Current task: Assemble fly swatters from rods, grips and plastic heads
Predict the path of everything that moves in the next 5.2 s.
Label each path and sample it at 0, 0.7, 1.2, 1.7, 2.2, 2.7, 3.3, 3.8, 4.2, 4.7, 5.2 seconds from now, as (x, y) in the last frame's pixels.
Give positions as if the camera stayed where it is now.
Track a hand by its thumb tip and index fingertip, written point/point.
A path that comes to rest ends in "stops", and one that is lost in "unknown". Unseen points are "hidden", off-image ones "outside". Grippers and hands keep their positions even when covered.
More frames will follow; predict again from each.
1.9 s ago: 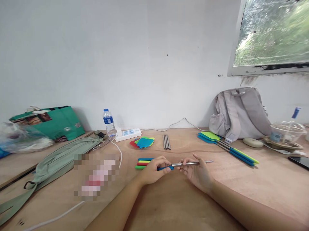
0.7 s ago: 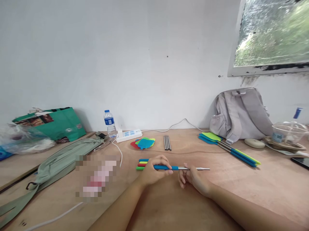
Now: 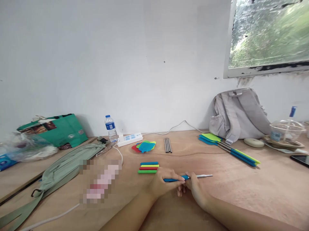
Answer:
blue handle grip: (176, 179) (186, 169) (190, 166) (190, 166) (192, 169) (192, 164) (192, 165) (193, 166) (193, 170) (193, 167) (198, 163)
metal rod: (198, 176) (201, 159) (203, 157) (200, 155) (188, 152) (190, 145) (175, 165) (177, 176) (177, 178) (177, 169) (182, 163)
blue swatter head: (146, 147) (146, 147) (147, 147) (145, 147) (139, 154) (141, 155) (151, 187) (151, 201) (152, 204) (153, 175) (161, 162)
left hand: (183, 182)/(185, 182) (143, 150)/(144, 147) (145, 154)/(144, 149) (142, 152)/(141, 151) (134, 151)/(128, 155) (138, 146)/(136, 146) (163, 173)/(162, 168) (164, 191)/(163, 181) (164, 194)/(161, 177) (155, 161)/(162, 162) (166, 167)/(165, 160)
right hand: (184, 170)/(181, 190) (187, 161)/(192, 169) (185, 163)/(190, 164) (187, 164)/(191, 165) (188, 167)/(190, 167) (187, 160)/(190, 161) (186, 166)/(189, 170) (189, 172)/(193, 171) (189, 178)/(195, 176) (186, 170)/(195, 174) (190, 164)/(200, 172)

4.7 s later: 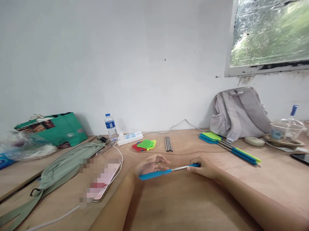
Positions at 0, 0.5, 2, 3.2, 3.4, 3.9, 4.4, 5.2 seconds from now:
blue handle grip: (196, 166) (200, 162) (227, 147) (239, 157) stops
metal rod: (180, 168) (185, 161) (213, 137) (220, 146) stops
blue swatter head: (154, 174) (162, 161) (196, 126) (203, 138) stops
metal rod: (170, 144) (170, 144) (170, 144) (170, 144) (170, 144) (170, 144) (174, 146) (197, 146)
left hand: (156, 160)/(163, 161) (167, 166)/(167, 159) (136, 148)/(136, 150) (145, 152)/(146, 154) (143, 153)/(144, 154) (134, 152)/(138, 150) (140, 151)/(146, 144) (139, 154)/(145, 150)
right hand: (188, 168)/(196, 172) (191, 163)/(201, 171) (217, 144)/(220, 146) unknown

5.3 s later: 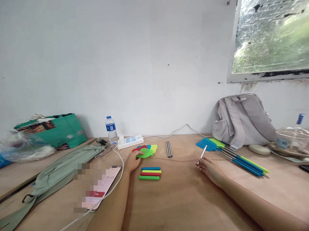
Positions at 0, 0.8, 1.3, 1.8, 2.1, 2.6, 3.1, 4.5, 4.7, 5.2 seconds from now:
metal rod: (202, 155) (195, 159) (194, 169) (196, 171) (197, 173) (196, 175) (192, 182) (197, 178) (198, 177) (203, 183)
green swatter head: (145, 153) (152, 164) (158, 169) (159, 170) (161, 174) (162, 175) (158, 172) (247, 169) (250, 173) (243, 181)
green handle grip: (149, 178) (149, 178) hidden hidden hidden hidden hidden (170, 183) (171, 180) (180, 186)
left hand: (139, 157)/(144, 154) (148, 151)/(151, 150) (156, 157)/(156, 156) (160, 163)/(159, 158) (166, 172)/(165, 161) (168, 173)/(168, 163) (148, 154)/(156, 153) (172, 183)/(173, 185) (173, 179)/(174, 182) (182, 189)/(177, 180)
right hand: (198, 157)/(199, 160) (203, 164)/(197, 164) (200, 173)/(195, 174) (202, 173)/(202, 176) (202, 175)/(201, 177) (199, 176)/(213, 184) (197, 183)/(197, 188) (200, 168)/(196, 177) (200, 168)/(197, 176) (196, 176)/(201, 190)

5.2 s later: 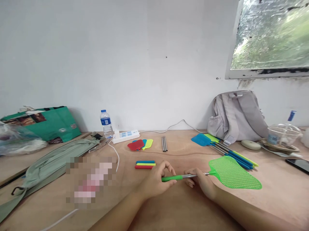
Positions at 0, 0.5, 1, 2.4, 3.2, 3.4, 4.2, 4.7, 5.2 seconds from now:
metal rod: (195, 175) (194, 180) (200, 174) (226, 151) (221, 149) (223, 150) (215, 145) (224, 147) (224, 147)
green swatter head: (233, 173) (232, 180) (235, 168) (243, 125) (227, 124) (235, 125) (197, 135) (209, 138) (209, 138)
green handle grip: (172, 178) (174, 182) (180, 180) (216, 166) (217, 167) (218, 167) (230, 151) (242, 159) (242, 159)
left hand: (174, 181)/(170, 173) (179, 184)/(169, 179) (185, 182)/(178, 174) (166, 172)/(170, 170) (166, 171)/(169, 169) (165, 172)/(169, 170) (165, 173)/(170, 172) (164, 172)/(169, 172) (146, 155)/(148, 155)
right hand: (189, 169)/(193, 182) (186, 176)/(187, 184) (183, 169)/(181, 181) (218, 138)/(230, 149) (212, 140)/(223, 147) (216, 140)/(226, 146) (222, 151)/(220, 152) (236, 147)/(235, 148) (187, 165)/(183, 161)

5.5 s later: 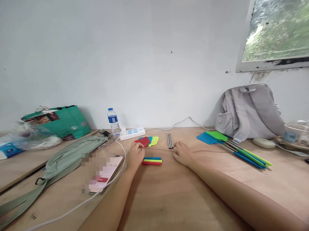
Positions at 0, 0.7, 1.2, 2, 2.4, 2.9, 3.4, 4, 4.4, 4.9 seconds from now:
metal rod: (172, 141) (171, 141) (181, 145) (189, 162) (193, 162) (195, 169) (199, 171) (183, 163) (187, 166) (200, 159)
red handle grip: (152, 164) (155, 164) (157, 165) (164, 167) (166, 165) (176, 173) (179, 177) (167, 167) (169, 169) (176, 163)
left hand: (142, 149)/(144, 148) (154, 166)/(157, 165) (156, 167)/(159, 166) (167, 170)/(167, 171) (169, 167)/(170, 166) (178, 176)/(177, 168) (181, 181)/(180, 172) (171, 169)/(172, 167) (173, 172)/(174, 169) (151, 148)/(153, 149)
right hand: (176, 153)/(174, 149) (173, 151)/(171, 147) (181, 147)/(181, 146) (180, 160)/(179, 164) (185, 154)/(180, 163) (179, 162)/(176, 169) (179, 166)/(176, 172) (183, 154)/(183, 163) (183, 159)/(189, 169) (181, 160)/(184, 165)

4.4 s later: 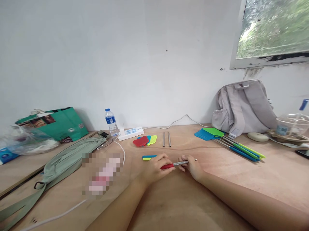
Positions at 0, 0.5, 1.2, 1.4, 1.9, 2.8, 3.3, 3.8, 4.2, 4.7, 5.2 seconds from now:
metal rod: (184, 162) (196, 155) (179, 144) (176, 146) (175, 147) (175, 148) (175, 148) (188, 139) (174, 155) (174, 158) (177, 163)
red handle grip: (168, 166) (173, 160) (186, 161) (185, 160) (185, 160) (185, 160) (185, 159) (192, 163) (191, 159) (191, 160) (193, 163)
red swatter head: (141, 141) (141, 141) (141, 140) (141, 141) (140, 140) (142, 145) (139, 142) (135, 147) (148, 158) (147, 157) (149, 160)
left hand: (172, 168)/(173, 166) (150, 147)/(152, 148) (140, 151)/(143, 149) (140, 151)/(143, 148) (140, 151)/(142, 147) (142, 152)/(145, 144) (139, 144)/(140, 144) (128, 137)/(132, 137) (158, 159)/(157, 159) (161, 162)/(159, 162) (167, 164)/(163, 165)
right hand: (181, 156)/(187, 165) (179, 156)/(183, 161) (179, 152)/(182, 154) (178, 154)/(183, 156) (177, 155)/(184, 157) (178, 154)/(182, 155) (178, 154)/(182, 155) (188, 152)/(187, 151) (187, 162)/(184, 159) (187, 162)/(182, 160) (187, 164)/(184, 163)

